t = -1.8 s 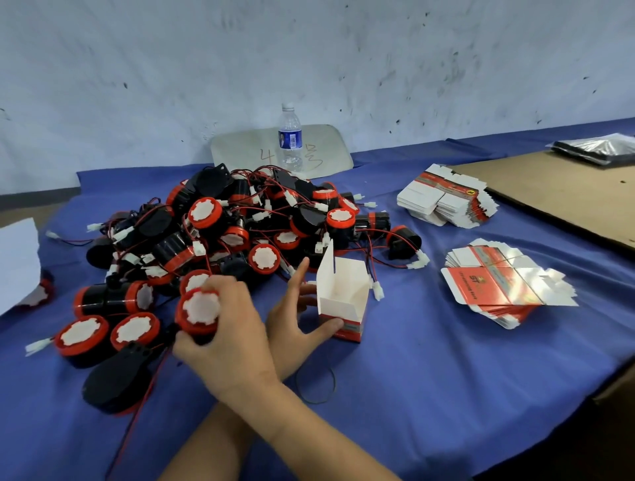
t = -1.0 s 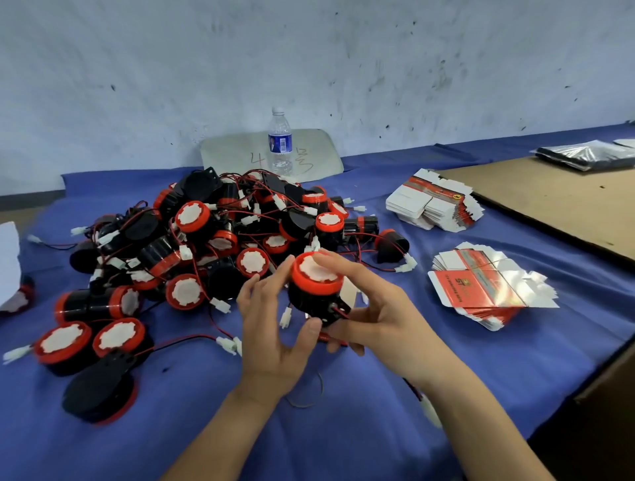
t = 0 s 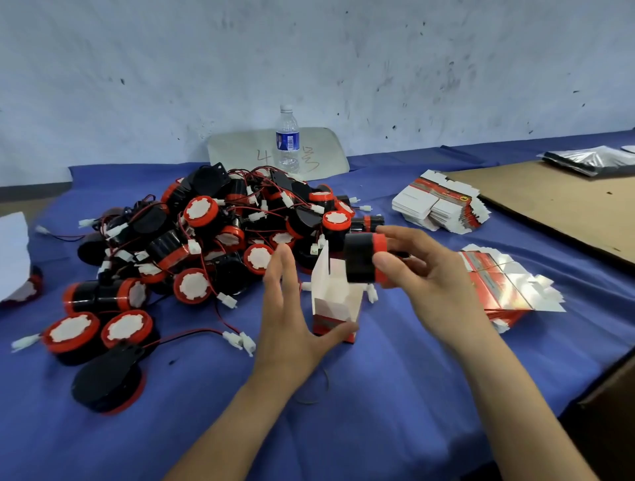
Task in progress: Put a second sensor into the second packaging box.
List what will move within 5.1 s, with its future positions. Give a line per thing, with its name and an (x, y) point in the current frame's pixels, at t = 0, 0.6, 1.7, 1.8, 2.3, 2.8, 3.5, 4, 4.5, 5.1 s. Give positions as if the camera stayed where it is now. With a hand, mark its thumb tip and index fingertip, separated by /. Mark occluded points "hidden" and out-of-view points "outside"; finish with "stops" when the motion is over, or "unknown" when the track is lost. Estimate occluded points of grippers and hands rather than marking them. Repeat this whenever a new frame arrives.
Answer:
black and red wired sensor: (367, 258) (345, 294) (332, 305) (334, 306) (336, 306) (334, 307) (334, 306) (335, 299) hidden hidden
red and white packaging box: (335, 303) (329, 304) (336, 298) (336, 299) (335, 299) (333, 298) (331, 295) (333, 294) (333, 290) (325, 290)
left hand: (364, 322)/(287, 240) (357, 324)/(295, 253) (345, 326)/(330, 286) (348, 326)/(333, 297) (356, 331)/(335, 278) (355, 328)/(331, 275) (354, 321)/(316, 261) (329, 314)/(333, 283) (334, 321)/(345, 296) (340, 333)/(353, 303)
right hand: (374, 254)/(373, 234) (331, 301)/(320, 267) (372, 275)/(364, 262) (376, 262)/(373, 246) (355, 274)/(363, 278) (350, 294)/(341, 293) (346, 289)/(331, 285) (355, 287)/(345, 277) (354, 290)/(358, 272) (354, 293)/(344, 287)

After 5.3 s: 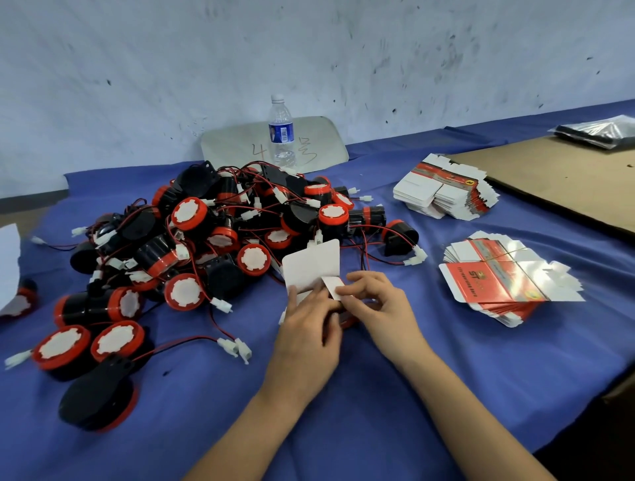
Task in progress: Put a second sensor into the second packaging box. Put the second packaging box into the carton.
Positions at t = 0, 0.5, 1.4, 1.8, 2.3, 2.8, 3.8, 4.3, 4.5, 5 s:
red and white packaging box: (323, 293) (343, 309) (344, 314) (340, 315) (337, 313) (352, 325) (386, 305) (473, 292) outside hidden
left hand: (332, 318)/(341, 309) (347, 326)/(359, 302) (326, 313)/(328, 308) (314, 304)/(321, 287) (302, 306)/(318, 297) (356, 349)/(349, 293) (369, 346)/(352, 299) (331, 325)/(331, 279) (324, 318)/(329, 295) (321, 314)/(330, 292)
right hand: (341, 299)/(336, 297) (357, 276)/(368, 287) (338, 308)/(335, 300) (338, 308)/(335, 300) (337, 324)/(329, 304) (381, 294)/(364, 295) (416, 280)/(393, 288) (517, 280)/(475, 266) outside outside

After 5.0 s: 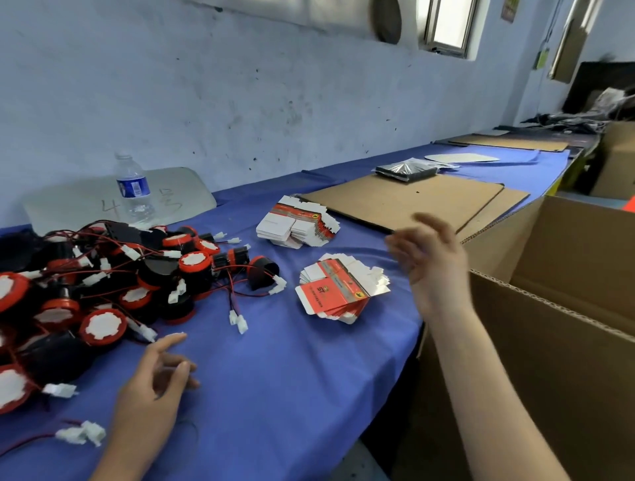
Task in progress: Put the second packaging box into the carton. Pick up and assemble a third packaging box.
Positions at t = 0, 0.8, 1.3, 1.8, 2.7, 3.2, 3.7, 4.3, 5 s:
red and white packaging box: (341, 287) (345, 252) (316, 289) (317, 294) (163, 327) (164, 334) (174, 337) (176, 339) (177, 359)
left hand: (186, 362)/(191, 338) (187, 364)/(197, 344) (188, 367)/(201, 351) (187, 367)/(203, 357) (169, 337)/(84, 315) (201, 365)/(191, 356) (184, 359)/(122, 309) (178, 347)/(106, 310) (158, 346)/(161, 327)
right hand: (410, 232)/(412, 220) (360, 189)/(348, 189) (323, 315)/(318, 280) (331, 313)/(324, 296) (195, 304)/(194, 282) (148, 365)/(173, 283) (175, 327)/(194, 280) (202, 308)/(191, 281) (195, 311)/(178, 325)

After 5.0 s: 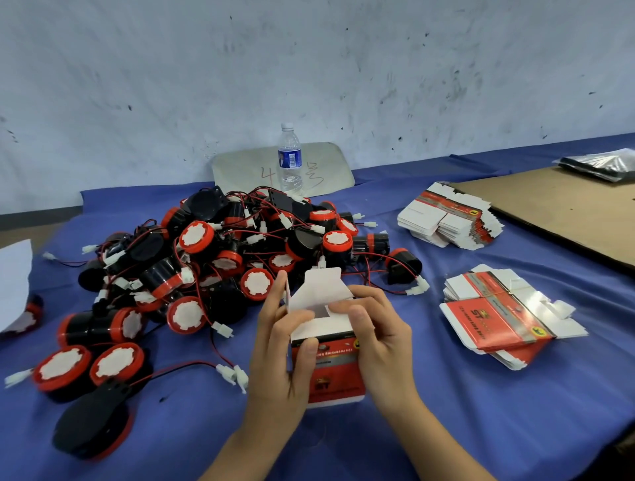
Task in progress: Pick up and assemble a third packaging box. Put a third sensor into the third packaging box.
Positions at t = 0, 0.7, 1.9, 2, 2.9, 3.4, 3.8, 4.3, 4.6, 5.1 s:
red and white packaging box: (325, 347) (311, 369) (329, 328) (330, 330) (345, 297) (317, 325) (336, 315) stops
black and red wired sensor: (226, 300) (226, 300) (226, 300) (226, 300) (223, 305) (224, 305) (266, 313) (314, 312) stops
left hand: (312, 329)/(314, 308) (283, 316)/(299, 314) (357, 369)/(307, 276) (359, 369)/(307, 275) (243, 316)/(223, 280) (243, 318)/(208, 281) (294, 329)/(253, 277) (306, 335)/(315, 285) (334, 333)/(277, 262) (312, 334)/(299, 282)
right hand: (349, 302)/(328, 310) (324, 316)/(309, 313) (337, 318)/(335, 280) (336, 316)/(330, 287) (320, 331)/(340, 263) (297, 366)/(280, 310) (317, 333)/(320, 279) (338, 318)/(347, 281) (352, 304)/(345, 295) (303, 344)/(330, 287)

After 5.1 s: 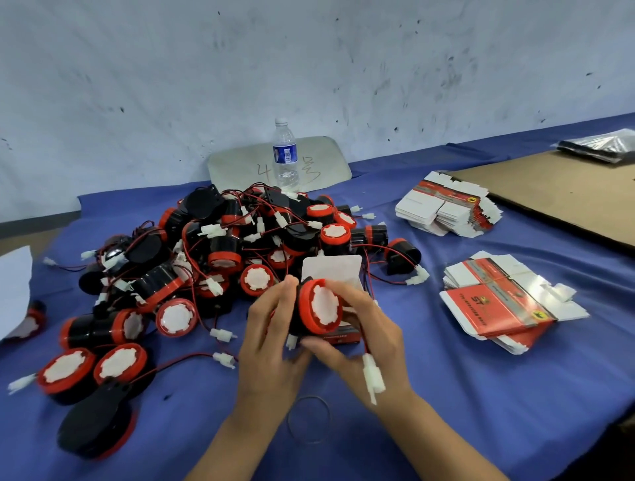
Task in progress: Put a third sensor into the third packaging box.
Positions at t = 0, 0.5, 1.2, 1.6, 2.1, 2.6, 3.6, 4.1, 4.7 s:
red and white packaging box: (339, 303) (337, 307) (325, 301) (329, 308) (336, 309) stops
black and red wired sensor: (316, 306) (329, 301) (321, 317) (319, 318) (329, 320) (330, 319) (331, 320) (332, 317) (335, 315)
left hand: (312, 327)/(296, 275) (343, 340)/(286, 269) (321, 330)/(329, 287) (325, 337)/(327, 317) (336, 339)/(337, 318) (336, 339)/(340, 318) (339, 338)/(340, 319) (329, 332)/(335, 292) (334, 341)/(352, 298)
right hand: (302, 337)/(328, 278) (320, 318)/(339, 287) (333, 328)/(324, 305) (365, 285)/(364, 286) (371, 283)/(388, 278) (367, 287)/(364, 271) (355, 310)/(356, 313) (350, 310)/(342, 318) (367, 307)/(365, 262)

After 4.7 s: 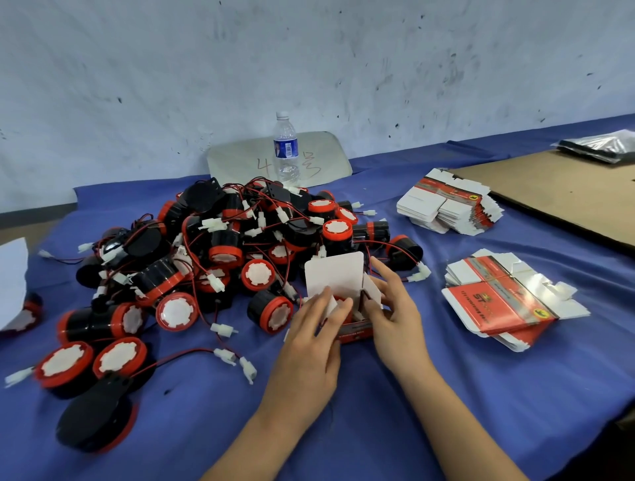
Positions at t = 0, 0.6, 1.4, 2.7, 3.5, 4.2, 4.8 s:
red and white packaging box: (340, 301) (338, 296) (327, 298) (359, 323) (342, 320) stops
left hand: (337, 337)/(355, 294) (355, 352)/(358, 304) (353, 350)/(365, 313) (336, 340)/(369, 328) (328, 331)/(348, 326) (312, 319)/(320, 309) (313, 317)/(319, 317)
right hand: (370, 303)/(368, 258) (362, 302)/(352, 284) (354, 297)/(342, 289) (367, 284)/(371, 300) (339, 305)/(325, 292) (334, 319)/(332, 308) (345, 326)/(332, 313)

